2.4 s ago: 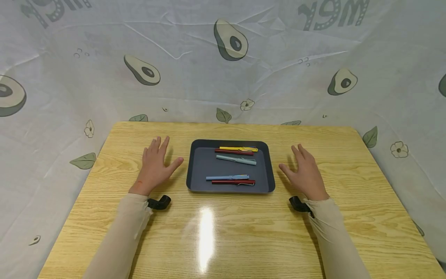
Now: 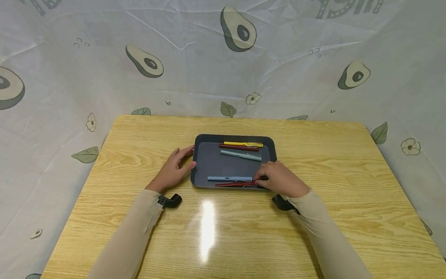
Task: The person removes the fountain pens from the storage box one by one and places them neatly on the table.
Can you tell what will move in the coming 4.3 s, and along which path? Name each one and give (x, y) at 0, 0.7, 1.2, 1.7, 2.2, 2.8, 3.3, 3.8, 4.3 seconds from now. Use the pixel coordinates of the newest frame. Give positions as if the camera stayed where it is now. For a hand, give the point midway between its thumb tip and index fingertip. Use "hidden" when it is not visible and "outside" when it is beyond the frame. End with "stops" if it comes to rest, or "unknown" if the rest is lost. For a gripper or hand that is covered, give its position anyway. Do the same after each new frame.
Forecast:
red fountain pen: (237, 184) (239, 177) (246, 164) (265, 150) (285, 146) (292, 151) stops
right hand: (259, 184) (260, 177) (268, 167) (286, 158) (304, 156) (310, 161) (309, 164) stops

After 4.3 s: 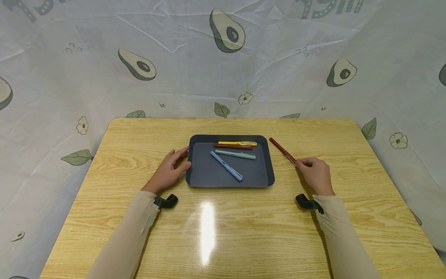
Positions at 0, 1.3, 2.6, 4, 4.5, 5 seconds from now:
pale green fountain pen: (236, 154) (236, 154) (237, 155) (236, 151) (242, 148) (257, 144)
right hand: (300, 162) (270, 159) (255, 163) (256, 159) (262, 156) (276, 153)

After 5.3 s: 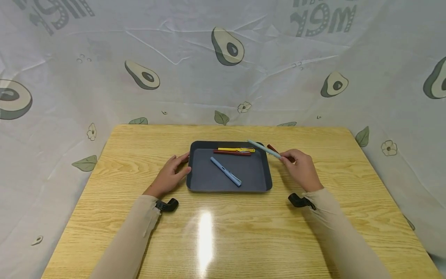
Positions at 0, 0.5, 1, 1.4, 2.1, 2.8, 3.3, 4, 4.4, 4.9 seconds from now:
pale green fountain pen: (266, 150) (284, 151) (287, 155) (285, 155) (275, 148) stops
right hand: (284, 157) (299, 157) (303, 162) (301, 163) (301, 158) (272, 157) (242, 171) (234, 180) (235, 180) (237, 177)

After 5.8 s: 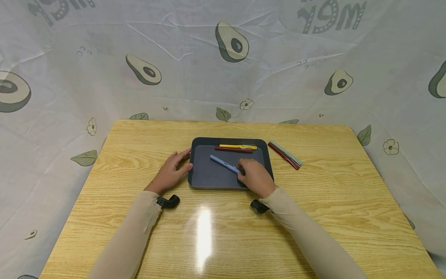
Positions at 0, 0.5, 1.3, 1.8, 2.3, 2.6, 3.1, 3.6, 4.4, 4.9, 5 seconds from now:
light blue fountain pen: (229, 166) (230, 164) (238, 156) (255, 148) (278, 142) (287, 143) (288, 146) (287, 147) (284, 145) stops
right hand: (241, 172) (244, 169) (253, 163) (269, 156) (292, 150) (300, 152) (300, 153) (300, 154) (300, 151) (291, 151) (290, 151)

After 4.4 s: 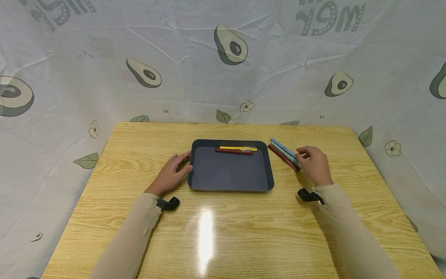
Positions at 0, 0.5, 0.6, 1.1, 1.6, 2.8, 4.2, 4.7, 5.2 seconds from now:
right hand: (300, 152) (291, 153) (290, 153) (287, 154) (277, 155) (250, 157) (254, 157) stops

